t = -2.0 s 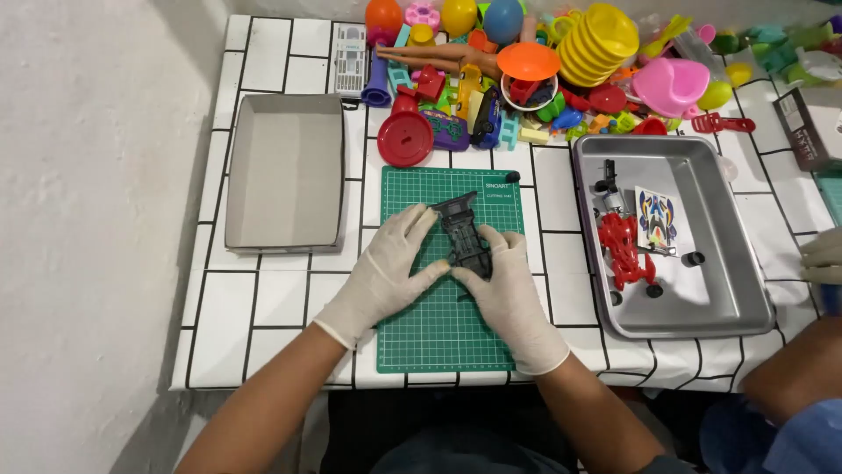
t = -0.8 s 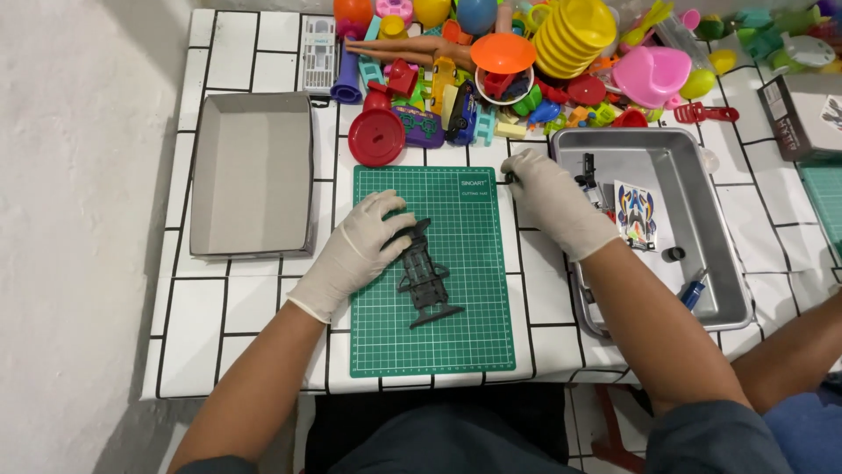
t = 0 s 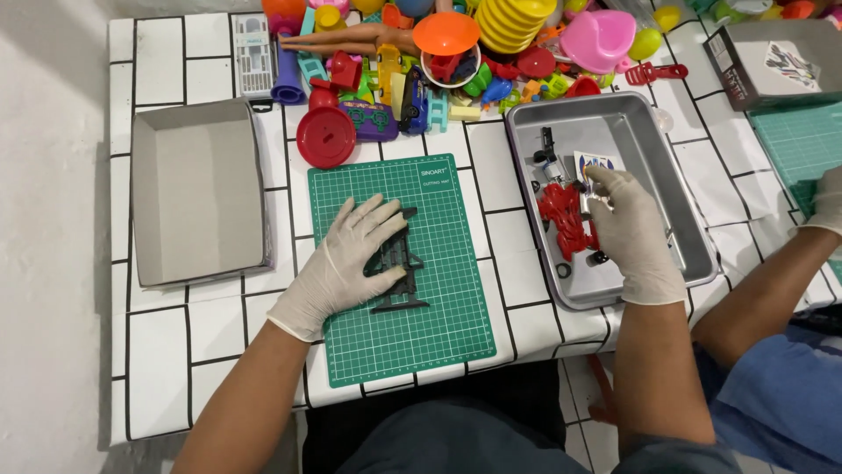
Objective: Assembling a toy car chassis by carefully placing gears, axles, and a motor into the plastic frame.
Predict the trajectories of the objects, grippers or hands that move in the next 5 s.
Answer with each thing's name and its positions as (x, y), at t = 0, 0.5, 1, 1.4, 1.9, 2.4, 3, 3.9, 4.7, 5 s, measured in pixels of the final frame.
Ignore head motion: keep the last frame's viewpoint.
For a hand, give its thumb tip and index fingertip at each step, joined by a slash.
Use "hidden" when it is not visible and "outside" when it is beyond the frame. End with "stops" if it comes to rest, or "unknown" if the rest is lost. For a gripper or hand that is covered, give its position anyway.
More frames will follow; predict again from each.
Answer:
small black wheel: (535, 183) (578, 197) (581, 202) (560, 204) (564, 206) (573, 223) (555, 216) (420, 199) stops
left hand: (405, 276)/(408, 220) (388, 227)/(392, 220) (547, 182)/(536, 175) (535, 177)/(531, 174) (532, 174)/(532, 171) (520, 144)/(525, 145) (519, 175)/(527, 161) (417, 207)/(411, 187) (423, 210)/(416, 192) (417, 208)/(409, 186)
right hand: (592, 203)/(587, 172) (586, 205)/(585, 183) (573, 212)/(573, 190) (551, 212)/(558, 191) (558, 214)/(562, 192) (569, 232)/(572, 211) (552, 225)/(561, 197) (420, 211)/(425, 187) (422, 212)/(430, 189) (430, 212)/(435, 181)

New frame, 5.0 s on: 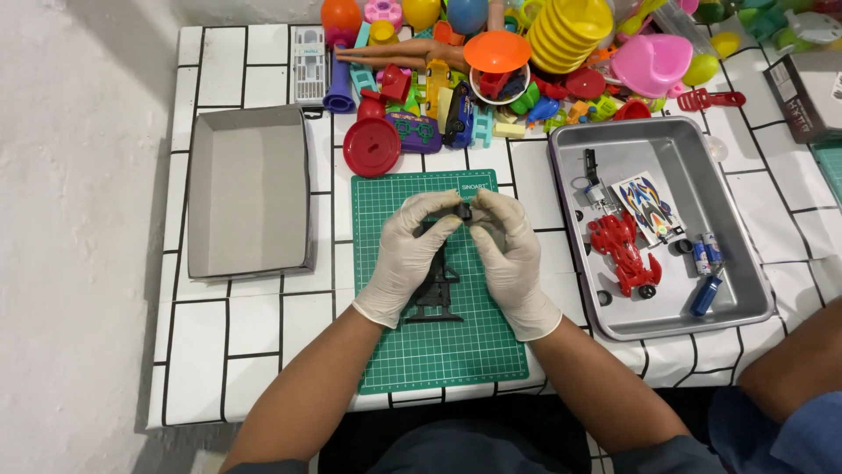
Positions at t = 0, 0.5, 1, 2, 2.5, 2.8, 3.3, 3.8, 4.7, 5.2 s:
small black wheel: hidden hidden hidden hidden (618, 256) (665, 274) (640, 274) (527, 280) (530, 312) (527, 318)
left hand: (461, 220)/(454, 198) (467, 227)/(466, 212) (454, 211)/(447, 191) (467, 219)/(466, 216) (606, 282)/(603, 267) (617, 282)/(614, 284) (624, 256)/(626, 242) (513, 281)/(514, 258) (530, 329)/(530, 296) (524, 331)/(526, 306)
right hand: (472, 225)/(480, 194) (468, 229)/(468, 213) (489, 208)/(470, 196) (598, 239)/(587, 228) (614, 264)/(613, 244) (654, 286)/(660, 262) (628, 283)/(642, 257) (522, 291)/(534, 271) (522, 325)/(528, 285) (521, 331)/(526, 305)

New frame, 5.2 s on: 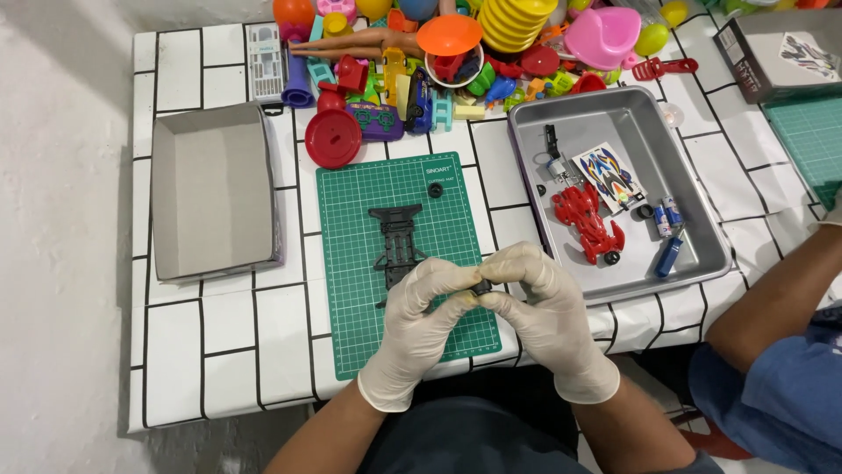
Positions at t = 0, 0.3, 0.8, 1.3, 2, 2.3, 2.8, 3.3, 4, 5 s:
small black wheel: (482, 286) (471, 275) (455, 244) (433, 204) stops
small black wheel: (642, 212) (642, 212) (642, 212) (642, 212) (642, 212) (646, 211) (651, 208) (539, 239) (495, 251) (493, 274)
black wheel hub: (612, 257) (612, 257) (612, 257) (612, 257) (612, 257) (612, 257) (571, 243) (518, 224) hidden hidden
left hand: (479, 299)/(479, 275) (467, 286)/(462, 262) (440, 266)/(435, 248) (421, 269)/(408, 250) (534, 214)/(537, 206) (601, 247)/(599, 240) (612, 249)/(618, 246) (505, 219)/(512, 212) (487, 248)/(489, 240) (495, 285)/(487, 261)
right hand: (477, 300)/(480, 275) (466, 288)/(468, 262) (454, 256)/(456, 241) (442, 227)/(435, 204) (643, 252)/(643, 235) (642, 220)/(645, 202) (641, 213)/(654, 197) (527, 249)/(541, 226) (484, 263)/(506, 243) (480, 286)/(494, 257)

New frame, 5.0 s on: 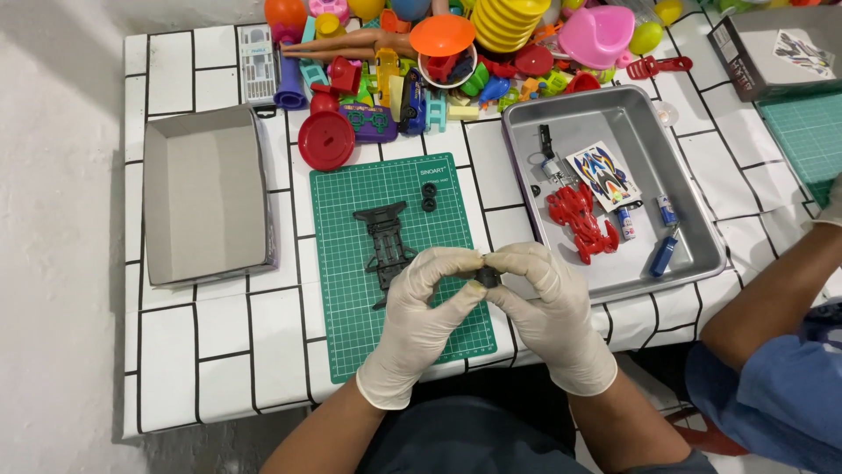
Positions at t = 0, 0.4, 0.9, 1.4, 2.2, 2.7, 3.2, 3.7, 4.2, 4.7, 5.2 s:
small black wheel: (487, 276) (484, 281) (474, 272) (483, 289) (460, 253) (441, 198) stops
red toy car body shell: (581, 220) (581, 220) (581, 220) (581, 220) (581, 220) (581, 220) (581, 220) (581, 220) (586, 209) (629, 225) (590, 239)
colorful sticker sheet: (603, 175) (603, 175) (603, 175) (603, 175) (603, 175) (603, 175) (601, 171) (617, 160) stops
left hand: (488, 288)/(480, 264) (487, 290)/(479, 272) (473, 274)/(466, 257) (480, 296)/(475, 280) (409, 278)/(416, 259) (408, 266)/(412, 243) (542, 210)/(545, 194) (531, 189)/(529, 181) (534, 189)/(531, 181) (538, 168)/(536, 165) (520, 186)/(517, 161)
right hand: (474, 288)/(487, 259) (472, 290)/(481, 277) (477, 287)/(479, 253) (481, 301)/(485, 281) (461, 265)/(461, 253) (455, 227)/(452, 200) (602, 209)/(613, 187) (627, 192)/(627, 185) (576, 242)/(597, 194) (600, 255)/(621, 212) (566, 170)/(572, 159)

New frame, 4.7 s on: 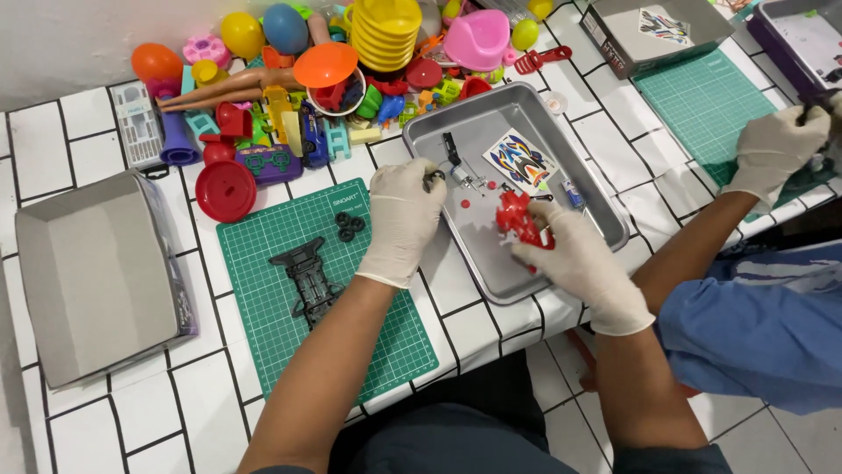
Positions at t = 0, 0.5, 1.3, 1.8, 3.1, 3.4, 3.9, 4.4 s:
small black wheel: hidden hidden (405, 230) (374, 274) (379, 303) (370, 316) (371, 316) (378, 311)
red toy car body shell: (522, 224) (501, 239) stops
left hand: (439, 180)/(437, 177) (424, 201)/(417, 177) (371, 245)/(369, 231) (368, 271)/(361, 263) (377, 321)/(368, 292) (369, 329)/(362, 302) (369, 327)/(358, 306) (379, 320)/(366, 288)
right hand: (512, 252)/(525, 207) (471, 174)/(475, 162) (403, 246)/(405, 205) (363, 285)/(375, 261) (383, 316)/(379, 280) (384, 321)/(374, 294) stops

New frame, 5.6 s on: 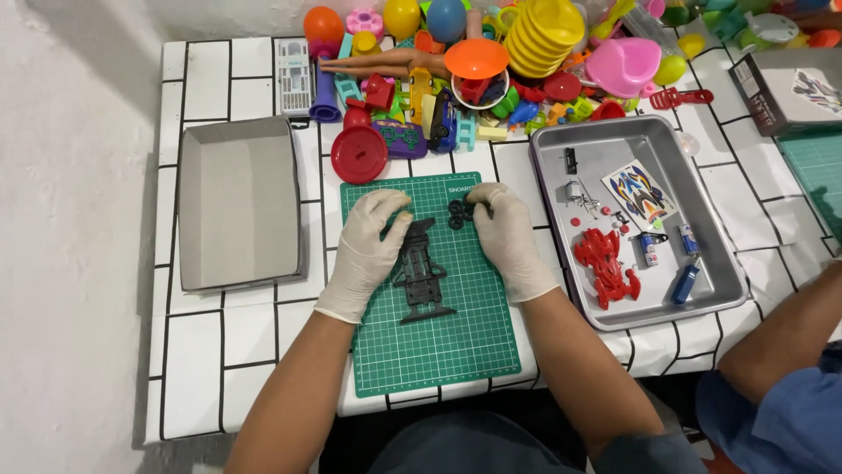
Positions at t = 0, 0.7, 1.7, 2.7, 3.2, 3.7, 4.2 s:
left hand: (412, 213)/(409, 199) (432, 227)/(428, 210) (396, 227)/(402, 223) (400, 226)/(403, 219) stops
right hand: (478, 205)/(470, 199) (466, 221)/(465, 210) (471, 196)/(467, 186) (468, 191)/(462, 184) (471, 191)/(465, 186) (476, 201)/(468, 198) (476, 217)/(468, 209)

